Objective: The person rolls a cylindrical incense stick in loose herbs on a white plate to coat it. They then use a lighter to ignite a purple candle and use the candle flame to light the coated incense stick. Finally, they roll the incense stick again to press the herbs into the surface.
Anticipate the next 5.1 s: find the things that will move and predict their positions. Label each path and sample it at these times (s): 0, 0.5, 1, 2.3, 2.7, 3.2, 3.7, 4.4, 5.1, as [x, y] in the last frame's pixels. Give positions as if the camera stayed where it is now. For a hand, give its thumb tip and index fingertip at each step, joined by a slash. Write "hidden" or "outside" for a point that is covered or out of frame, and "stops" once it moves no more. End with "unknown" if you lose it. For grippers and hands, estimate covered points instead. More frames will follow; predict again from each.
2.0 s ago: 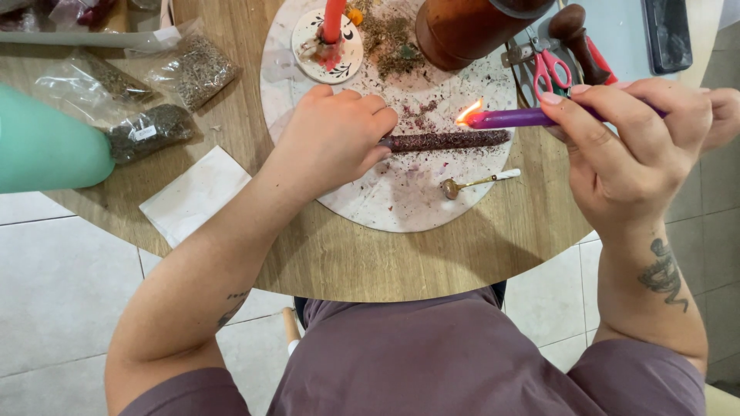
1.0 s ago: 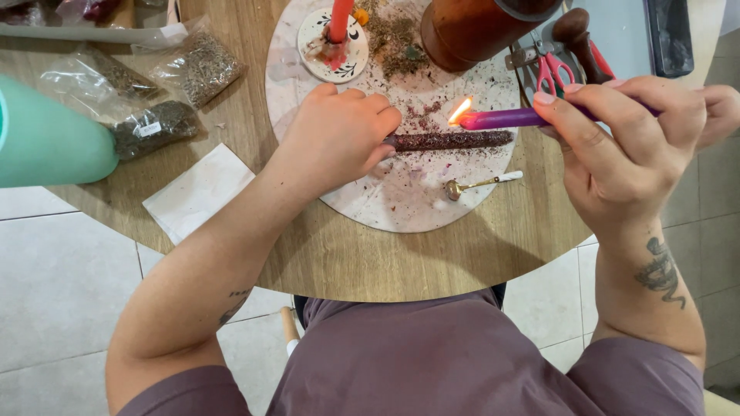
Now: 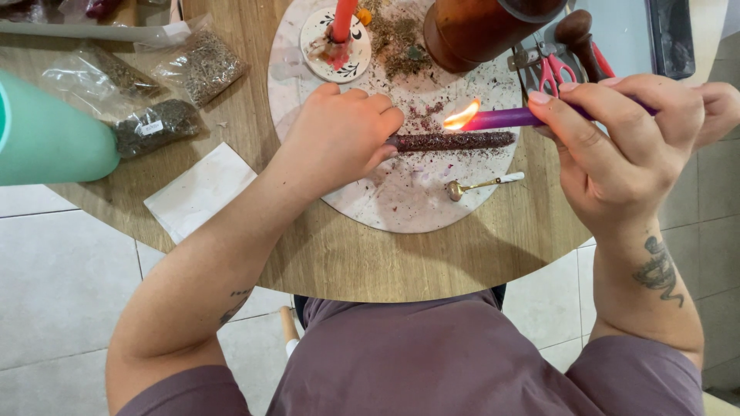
purple candle: [553, 116] [549, 115] [548, 114] [537, 113] [536, 113] [536, 111] [533, 109] [550, 107] [571, 105]
left hand: [394, 150]/[383, 130] [394, 153]/[382, 132] [393, 154]/[381, 131] [390, 152]/[380, 132] [390, 148]/[371, 137] [388, 150]/[368, 140] [381, 148]/[369, 138] [389, 139]/[376, 134] [395, 135]/[379, 130]
right hand: [565, 93]/[532, 96] [566, 95]/[531, 92] [562, 93]/[528, 96] [563, 92]/[520, 95] [551, 89]/[520, 95] [530, 96]/[520, 93] [551, 85]/[517, 92] [543, 92]/[537, 88] [569, 92]/[555, 84]

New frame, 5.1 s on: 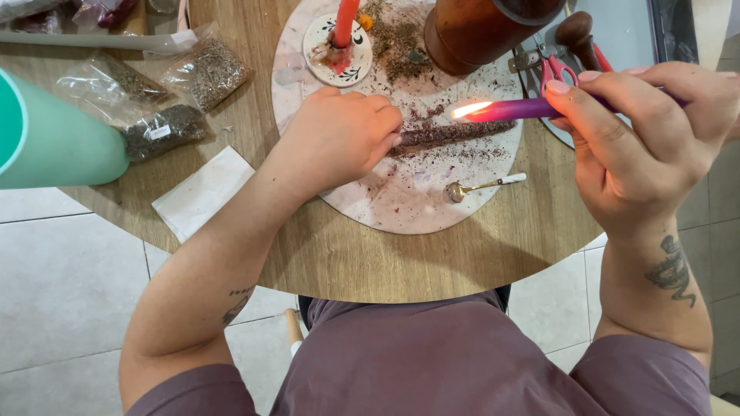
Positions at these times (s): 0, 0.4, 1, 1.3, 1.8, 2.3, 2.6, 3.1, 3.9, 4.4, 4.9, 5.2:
herb-coated stick: [453, 133] [450, 130] [452, 127] [453, 126] [454, 126] [449, 127] [452, 124] [461, 121] [449, 130] [462, 140] [450, 148] [449, 153]
purple candle: [567, 105] [570, 101] [595, 98] [598, 98] [607, 97] [591, 106] [564, 210] [581, 115] [544, 115] [553, 135] stops
left hand: [396, 137]/[380, 133] [396, 134]/[380, 131] [391, 128]/[373, 131] [391, 128]/[371, 131] [390, 128]/[370, 133] [380, 125]/[357, 132] [387, 124]/[362, 119] [392, 114]/[371, 113] [382, 134]/[373, 124] [398, 148]/[420, 100] [419, 196]/[432, 138] [420, 200]/[434, 142]
right hand: [563, 92]/[551, 85] [566, 79]/[551, 81] [611, 69]/[590, 75] [627, 71]/[591, 75] [621, 73]/[604, 72] [619, 102]/[614, 82] [601, 214]/[584, 191] [592, 131]/[602, 114] [512, 127]/[514, 122] [493, 155]/[501, 119] [444, 201]/[465, 132] [440, 206]/[461, 137]

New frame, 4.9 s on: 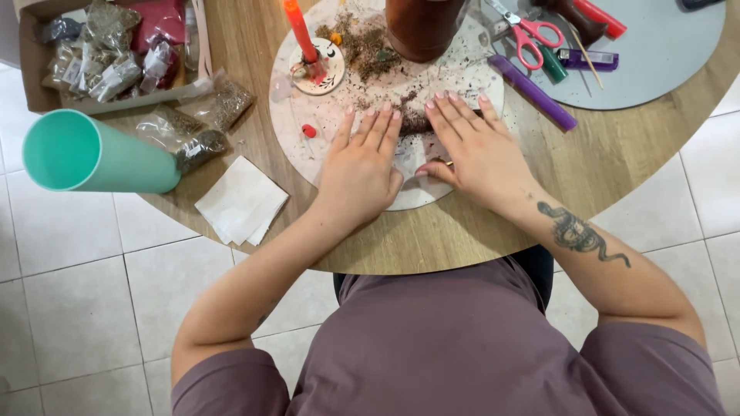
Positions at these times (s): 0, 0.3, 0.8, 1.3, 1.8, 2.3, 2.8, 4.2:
herb-coated stick: [414, 122] [414, 127] [415, 123] [414, 123] [410, 116] [411, 107] [410, 103] [417, 113]
left hand: [391, 170]/[397, 117] [393, 173]/[396, 119] [396, 171]/[396, 115] [397, 165]/[390, 98] [405, 168]/[402, 112] [416, 161]/[401, 100] [419, 142]/[401, 89] [398, 153]/[394, 85]
right hand: [418, 172]/[428, 106] [415, 177]/[428, 111] [413, 174]/[428, 105] [420, 170]/[431, 98] [409, 167]/[418, 110] [412, 157]/[418, 95] [408, 143]/[417, 83] [422, 151]/[430, 86]

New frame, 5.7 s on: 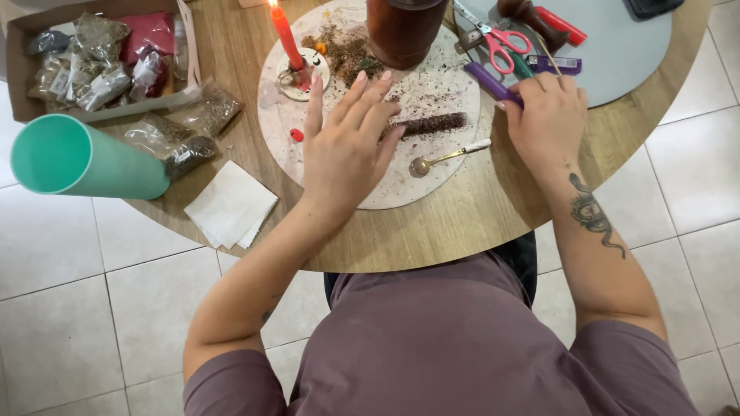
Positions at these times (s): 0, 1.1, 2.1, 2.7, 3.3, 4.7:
herb-coated stick: [408, 128] [408, 128] [392, 105] [392, 100] [395, 124] [391, 114]
left hand: [402, 122]/[393, 114] [355, 90]/[342, 93] [422, 158]/[383, 90] [422, 145]/[385, 82] [430, 165]/[390, 99] [424, 164]/[384, 87]
right hand: [507, 101]/[516, 95] [491, 105]/[502, 87] [397, 137]/[398, 89] [396, 128]/[396, 79] [391, 146]/[392, 95] [386, 139]/[389, 87]

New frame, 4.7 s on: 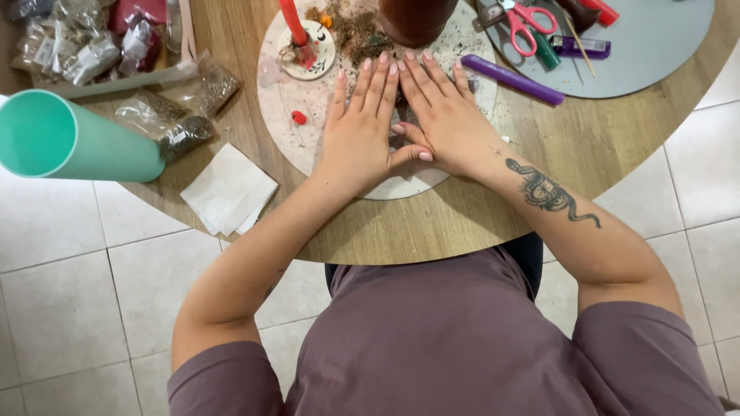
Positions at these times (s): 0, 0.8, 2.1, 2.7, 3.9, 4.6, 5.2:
herb-coated stick: [401, 99] [401, 99] [394, 36] [396, 38] [416, 80] [421, 72] [437, 81]
left hand: [434, 154]/[394, 68] [433, 168]/[390, 62] [403, 23]/outside [409, 45]/outside [383, 90]/[395, 60] [393, 100]/[398, 48] [389, 119]/[397, 76]
right hand: [395, 126]/[400, 68] [419, 115]/[407, 81] [403, 64]/[393, 46] [410, 64]/[392, 62] [450, 84]/[447, 72] [451, 69]/[435, 59] [414, 109]/[407, 73]

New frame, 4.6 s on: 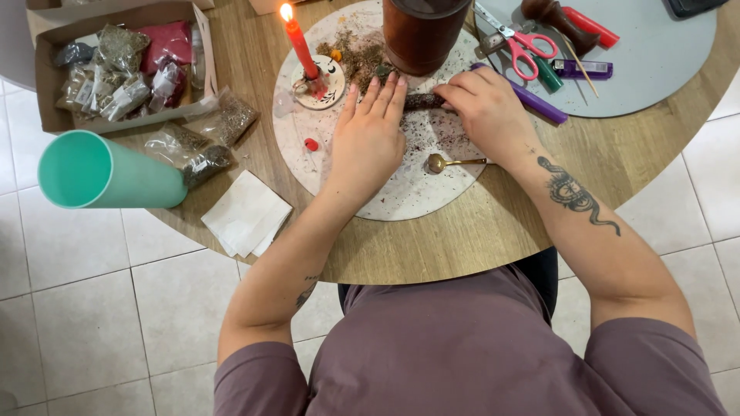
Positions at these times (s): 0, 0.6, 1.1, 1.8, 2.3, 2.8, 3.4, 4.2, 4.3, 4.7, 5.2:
herb-coated stick: [425, 102] [441, 109] [442, 104] [438, 104] [439, 110] [437, 102] [439, 110] [439, 117] [436, 110] [440, 114] [430, 106]
left hand: [400, 127]/[402, 79] [396, 145]/[403, 104] [394, 134]/[401, 95] [393, 142]/[392, 87] [402, 150]/[394, 95] [404, 136]/[394, 81] [404, 156]/[396, 102] [403, 170]/[399, 114] [398, 158]/[394, 100] [405, 164]/[399, 110] [344, 126]/[342, 56]
right hand: [454, 97]/[438, 88] [420, 136]/[412, 102] [423, 123]/[411, 88] [436, 117]/[408, 91] [410, 142]/[406, 97] [404, 131]/[404, 82] [406, 154]/[406, 101] [410, 160]/[406, 114] [405, 148]/[404, 100] [407, 157]/[407, 109] [441, 111]/[439, 96]

